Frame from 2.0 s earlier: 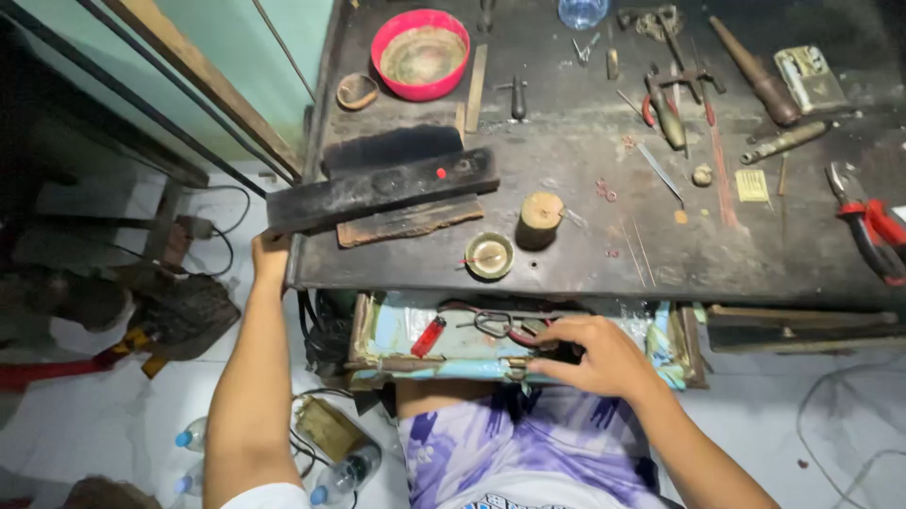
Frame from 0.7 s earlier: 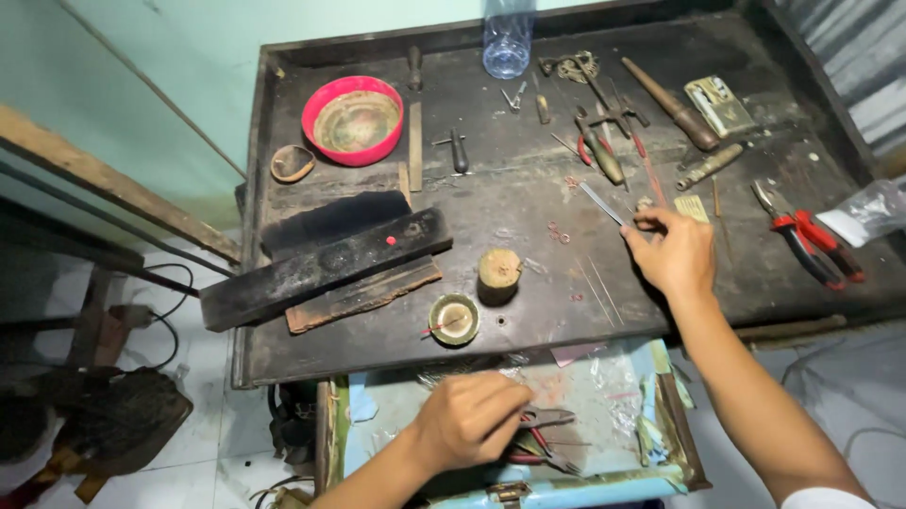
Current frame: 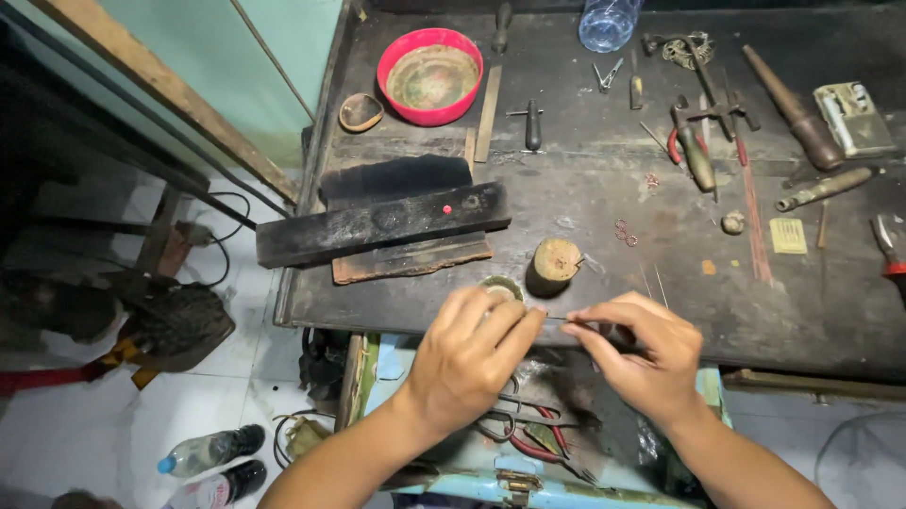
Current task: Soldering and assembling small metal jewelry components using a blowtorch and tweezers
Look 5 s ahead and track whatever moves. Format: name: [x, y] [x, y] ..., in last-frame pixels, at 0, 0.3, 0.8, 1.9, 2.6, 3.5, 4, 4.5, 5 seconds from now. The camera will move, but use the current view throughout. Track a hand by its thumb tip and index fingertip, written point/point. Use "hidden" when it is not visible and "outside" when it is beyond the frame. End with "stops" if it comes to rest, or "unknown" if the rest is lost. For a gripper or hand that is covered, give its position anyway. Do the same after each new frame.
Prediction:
metal tweezers: [545, 315] [426, 207] [426, 208] hidden hidden hidden [492, 298] [510, 326] [513, 331]
small metal jewelry piece: [447, 209] [447, 209] [446, 208] hidden hidden hidden hidden [551, 331] [554, 337]
left hand: [526, 324]/[538, 310] [413, 212]/[421, 210] [412, 218]/[419, 213] [457, 263]/[461, 257] [470, 288]/[476, 278] [467, 279]/[470, 273] [474, 310]/[471, 309] [487, 334]/[490, 347] [488, 339]/[493, 354]
right hand: [563, 324]/[582, 320] [627, 294]/[637, 280] [644, 284]/[653, 274] [648, 286]/[658, 276] [641, 290]/[652, 280] stops

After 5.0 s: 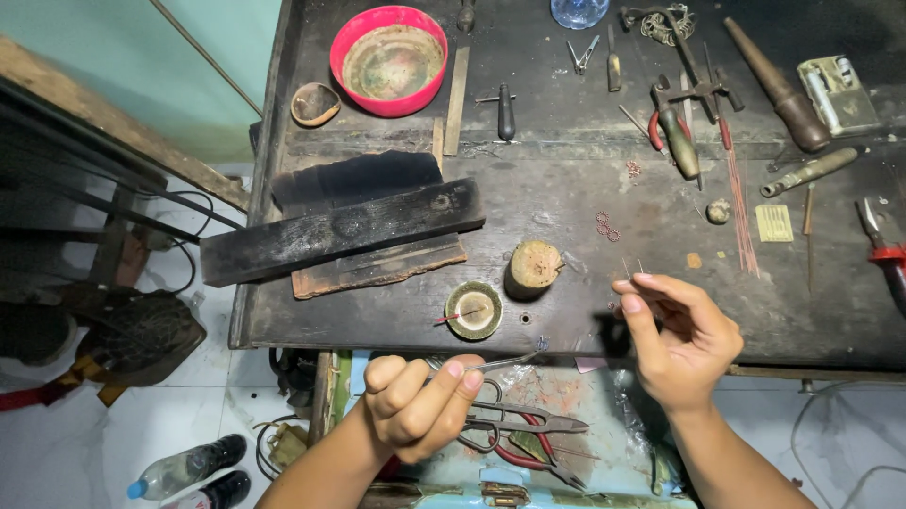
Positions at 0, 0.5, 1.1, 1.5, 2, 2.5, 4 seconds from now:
metal tweezers: [495, 363] [492, 361] [489, 355] [487, 359] [488, 351] [399, 232] hidden
small metal jewelry piece: [541, 344] [537, 339] [533, 331] [536, 335] [533, 326] [419, 211] [423, 202]
left hand: [470, 359]/[476, 377] [468, 356]/[471, 374] [461, 351]/[469, 369] [463, 356]/[470, 371] [465, 348]/[471, 365] [377, 244]/[389, 254] [391, 292]/[395, 283]
right hand: [630, 296]/[641, 285] [630, 294]/[640, 284] [628, 295]/[639, 284] [627, 294]/[637, 285] [627, 295]/[637, 284] [572, 329]/[576, 327] outside/[460, 492]

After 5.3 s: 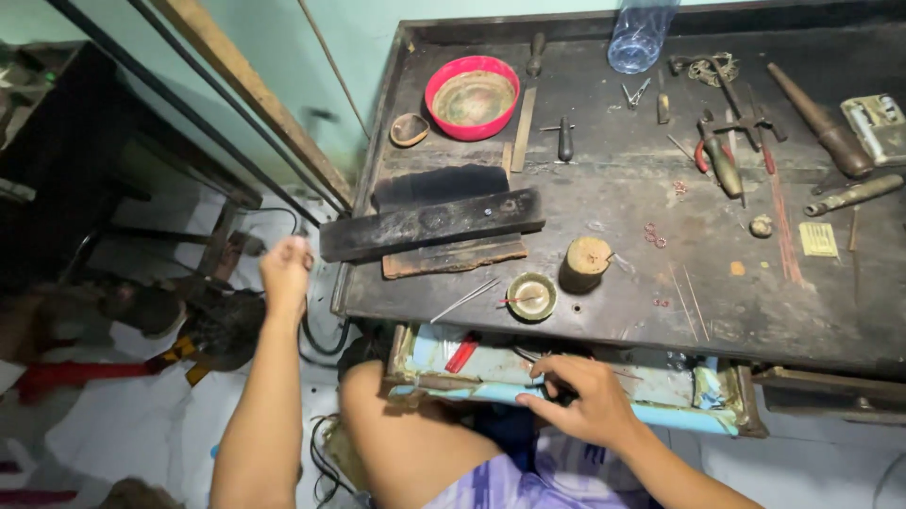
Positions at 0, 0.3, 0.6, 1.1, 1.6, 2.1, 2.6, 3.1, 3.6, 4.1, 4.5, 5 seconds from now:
blowtorch with hose: hidden [217, 305] [288, 374] [495, 322] [551, 344] [525, 356] [519, 353] [520, 352] [520, 352] [475, 329] [445, 332] [447, 327]
red lighter: [462, 353] [462, 353] [462, 353] [471, 360] [489, 349] [491, 302] [486, 300] [473, 332] [493, 308] hidden hidden hidden
left hand: [302, 241]/[308, 246] [277, 345]/[277, 349] [378, 420]/[367, 404] [463, 358]/[466, 353] [487, 339]/[508, 335] [487, 273]/[507, 294] [478, 266]/[504, 289] [466, 301]/[493, 326] [487, 282]/[506, 307] [473, 377]/[473, 360] [445, 372]/[431, 345] [448, 369]/[434, 342]
right hand: [521, 397]/[534, 379] [456, 458]/[447, 418] [413, 449]/[414, 432] [501, 395]/[486, 390] [551, 428]/[566, 373] [527, 434]/[543, 374] [517, 430]/[536, 367] [513, 429]/[535, 363] [514, 429]/[537, 364] [478, 416]/[485, 346] [583, 381]/[584, 337] [587, 373]/[580, 351]

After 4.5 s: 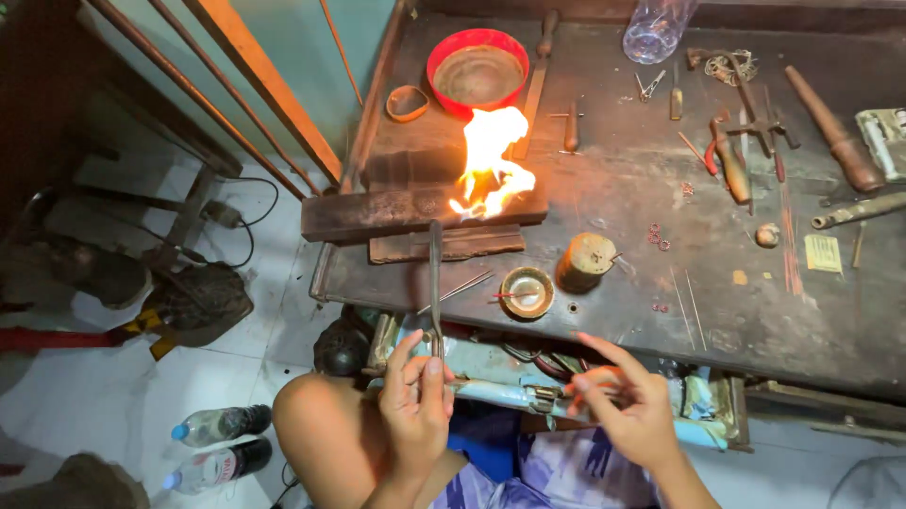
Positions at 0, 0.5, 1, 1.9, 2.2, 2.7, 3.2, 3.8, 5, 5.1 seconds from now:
blowtorch with hose: [436, 322] [439, 317] [435, 314] [450, 315] [451, 308] [436, 313] stops
left hand: [434, 365]/[421, 335] [438, 362]/[423, 332] [436, 364]/[420, 335] [448, 363]/[435, 334] [449, 353]/[437, 324] [438, 359]/[420, 333] [436, 358]/[420, 332] [437, 362]/[420, 335] [434, 366]/[416, 341] [440, 368]/[424, 347]
right hand: [579, 383]/[583, 337] [583, 374]/[577, 350] [586, 371]/[578, 351] [586, 371]/[578, 350] [586, 370]/[577, 351] [582, 371]/[574, 351] [580, 368]/[574, 349] [581, 367]/[574, 349] [581, 366]/[575, 350] [547, 387]/[538, 365]

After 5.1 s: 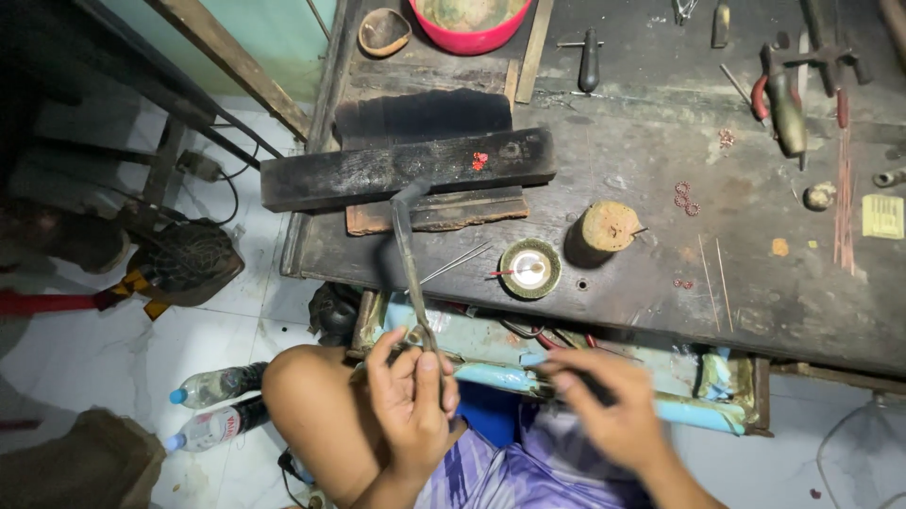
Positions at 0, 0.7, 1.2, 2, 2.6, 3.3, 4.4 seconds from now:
blowtorch with hose: [416, 297] [519, 326] [504, 342] [419, 298] [421, 295] [419, 298] [403, 304]
red lighter: hidden [453, 318] [473, 274] hidden hidden hidden hidden
left hand: [428, 360]/[410, 335] [452, 325]/[444, 327] [470, 233]/[487, 281] [421, 346]/[402, 310] [425, 356]/[408, 323] [425, 356]/[409, 327] [412, 364]/[392, 334]
right hand: [551, 378]/[541, 353] [514, 421]/[503, 375] [500, 439]/[490, 386] [460, 448]/[446, 390] [596, 356]/[590, 338] [599, 348]/[594, 334] [598, 348]/[593, 333]

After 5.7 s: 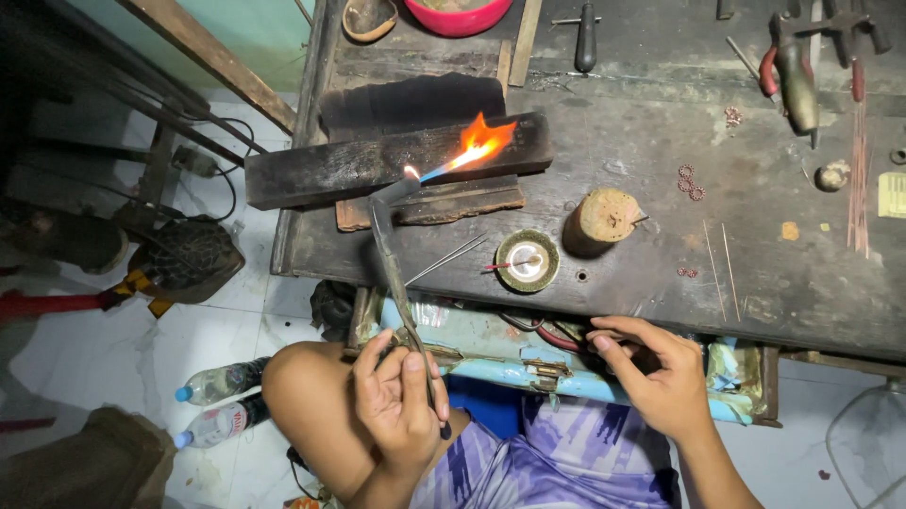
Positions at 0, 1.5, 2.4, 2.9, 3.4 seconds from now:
blowtorch with hose: [399, 300] [417, 296] [401, 291] outside [210, 145]
left hand: [412, 360]/[392, 332] [420, 345]/[403, 315] [403, 339]/[382, 310] [31, 289]/outside [225, 160]/[240, 134]
right hand: [600, 339]/[594, 326] [600, 339]/[594, 326] [604, 346]/[597, 332] [602, 359]/[596, 340] [588, 367]/[590, 348]

